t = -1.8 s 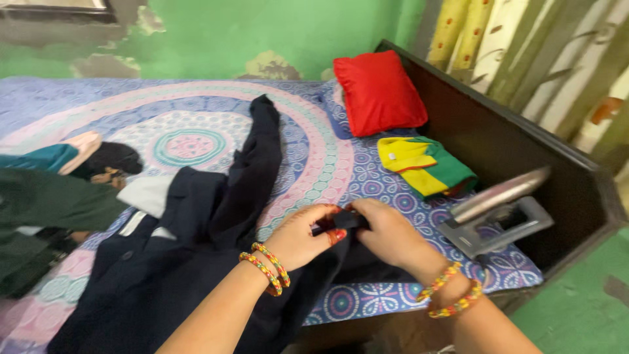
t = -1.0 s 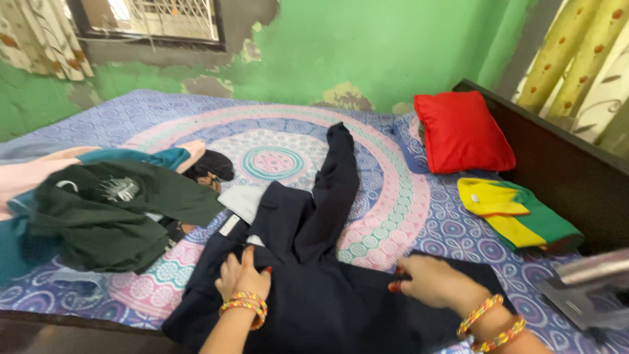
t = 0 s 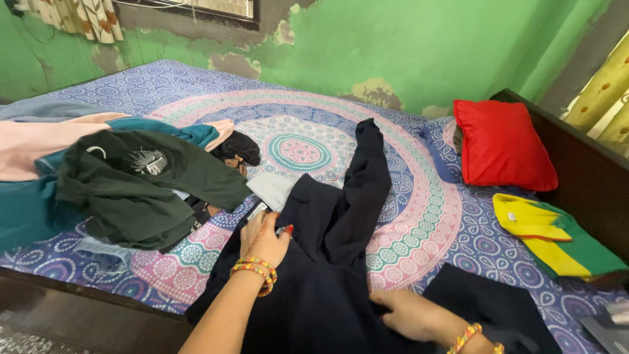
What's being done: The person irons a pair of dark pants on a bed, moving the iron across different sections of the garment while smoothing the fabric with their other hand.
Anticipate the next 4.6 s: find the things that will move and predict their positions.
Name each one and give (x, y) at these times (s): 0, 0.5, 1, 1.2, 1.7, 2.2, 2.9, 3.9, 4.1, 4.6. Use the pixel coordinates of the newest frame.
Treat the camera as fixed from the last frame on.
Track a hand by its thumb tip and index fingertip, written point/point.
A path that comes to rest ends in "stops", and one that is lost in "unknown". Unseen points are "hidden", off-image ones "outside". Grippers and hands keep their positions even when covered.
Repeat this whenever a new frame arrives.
dark navy pants: (319, 270) (330, 258) (334, 269) (337, 271) (345, 305) (368, 303) (400, 292) (318, 195) (314, 197) (313, 199)
left hand: (289, 230)/(277, 215) (300, 248)/(282, 235) (292, 270)/(288, 264) (293, 269)/(285, 265) (307, 258)/(270, 238) (324, 278)/(281, 267) (320, 244)/(320, 241) (220, 232)/(222, 230) (223, 240)/(226, 250) (269, 251)/(247, 255)
right hand: (384, 322)/(371, 305) (386, 301)/(378, 295) (386, 270)/(367, 246) (380, 271)/(370, 259) (383, 319)/(371, 324) (406, 279)/(439, 260) (456, 249)/(438, 236) (473, 268)/(472, 267) (443, 286)/(446, 278) (398, 272)/(398, 266)

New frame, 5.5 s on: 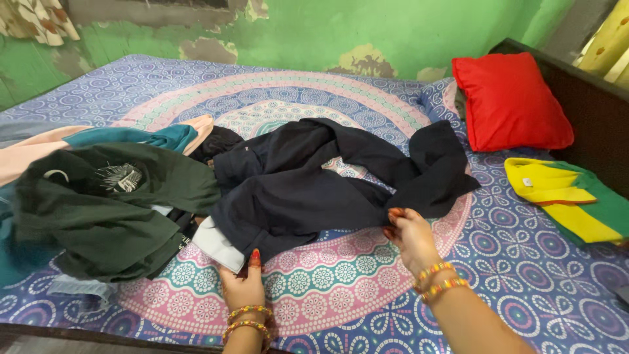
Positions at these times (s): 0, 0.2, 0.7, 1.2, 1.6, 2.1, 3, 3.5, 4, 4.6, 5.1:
dark navy pants: (305, 187) (323, 186) (326, 204) (314, 211) (324, 214) (309, 226) (280, 225) (306, 206) (299, 240) (291, 241) (281, 243)
left hand: (256, 255)/(241, 259) (263, 256)/(262, 261) (214, 246)/(217, 255) (215, 274)/(186, 297) (269, 273)/(274, 286) (233, 264)/(227, 269) (219, 259)/(207, 244) (172, 165)/(177, 163) (174, 264)/(206, 258) (214, 285)/(205, 284) (249, 301)/(209, 290)
right hand: (396, 219)/(393, 213) (441, 238)/(437, 228) (462, 249)/(458, 241) (434, 268)/(424, 257) (446, 259)/(451, 249) (430, 299)/(421, 293) (491, 211)/(486, 209) (551, 188)/(553, 190) (552, 284)/(551, 282) (579, 311)/(579, 313) (557, 298)/(570, 283)

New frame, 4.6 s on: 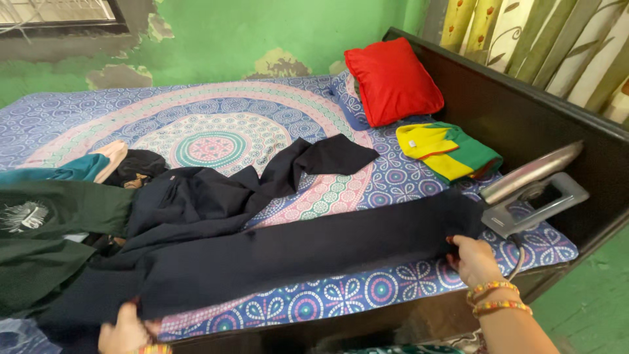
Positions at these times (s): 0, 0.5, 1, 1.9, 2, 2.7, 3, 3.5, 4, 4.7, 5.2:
grey and silver electric iron: (533, 192) (533, 192) (533, 192) (533, 192) (533, 192) (536, 194) (452, 212) (345, 255) (355, 254) (361, 239) (404, 249)
left hand: (146, 297)/(138, 299) (168, 293)/(123, 290) (285, 275)/(267, 247) stops
right hand: (453, 237)/(453, 239) (421, 227)/(426, 214) (374, 251)/(382, 230) (516, 244)/(518, 243) (540, 239)/(553, 238) (541, 184)/(544, 184) (457, 199)/(463, 187) (326, 235)/(338, 225) (339, 231)/(350, 224) (346, 216)/(361, 213) (392, 225)/(405, 222)

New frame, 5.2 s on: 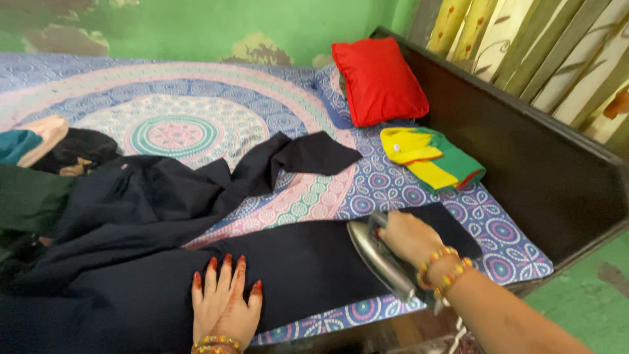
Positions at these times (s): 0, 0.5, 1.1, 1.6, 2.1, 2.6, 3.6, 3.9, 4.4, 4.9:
grey and silver electric iron: (389, 259) (407, 261) (426, 248) (456, 248) (455, 236) (485, 264) (497, 274) (489, 272) (377, 260) (363, 247)
left hand: (258, 287)/(241, 255) (258, 283)/(241, 253) (315, 265)/(295, 236) (314, 266)/(294, 238) (312, 265)/(293, 238) (301, 270)/(285, 248) (310, 267)/(290, 240) stops
right hand: (379, 233)/(391, 229) (398, 235)/(414, 234) (426, 217)/(434, 220) (448, 221)/(459, 223) (456, 208)/(469, 210) (482, 236)/(493, 235) (496, 250)/(513, 247) (481, 245)/(499, 243) (369, 235)/(380, 230) (353, 220)/(366, 216)

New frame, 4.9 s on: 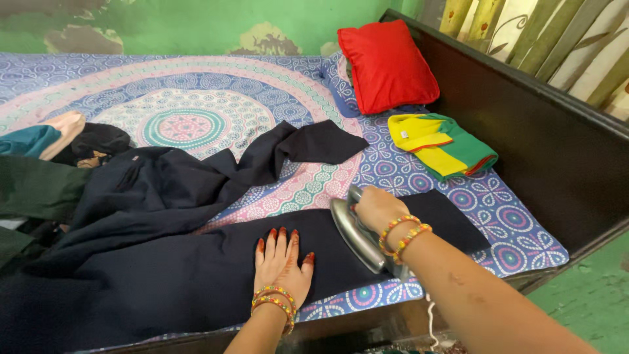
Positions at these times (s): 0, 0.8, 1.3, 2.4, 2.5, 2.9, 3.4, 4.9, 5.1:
grey and silver electric iron: (364, 234) (373, 230) (423, 230) (451, 248) (459, 254) (457, 232) (446, 211) (335, 264) (316, 248)
left hand: (311, 256)/(293, 230) (310, 257)/(294, 231) (312, 253)/(295, 227) (311, 255)/(294, 228) (312, 255)/(294, 230) (311, 255)/(297, 229) (307, 255)/(295, 227) (263, 275)/(248, 247) (260, 277)/(245, 248)
right hand: (353, 207)/(367, 203) (369, 200)/(379, 199) (419, 205)/(430, 204) (444, 218)/(458, 217) (451, 226)/(466, 225) (453, 204)/(465, 205) (451, 178)/(452, 182) (324, 240)/(335, 226) (304, 223)/(316, 211)

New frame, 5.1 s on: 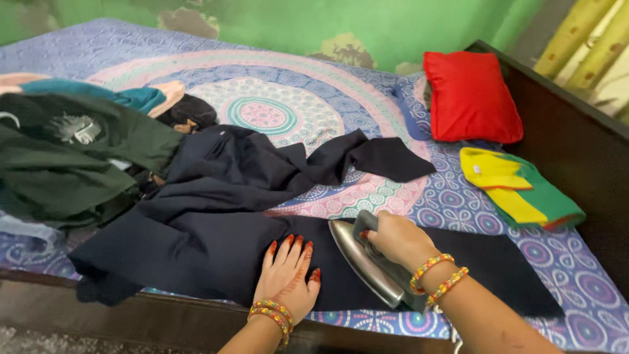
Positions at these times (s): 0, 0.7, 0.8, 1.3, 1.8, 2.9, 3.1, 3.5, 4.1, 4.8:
grey and silver electric iron: (374, 262) (403, 277) (401, 274) (389, 254) (435, 270) (476, 267) (465, 254) (497, 291) (506, 262) (550, 308)
right hand: (368, 234)/(380, 226) (399, 250)/(417, 247) (397, 246)/(413, 245) (383, 227)/(398, 229) (426, 241)/(445, 243) (470, 238)/(487, 242) (462, 227)/(478, 231) (491, 262)/(506, 264) (508, 232)/(521, 236) (546, 275)/(566, 279)

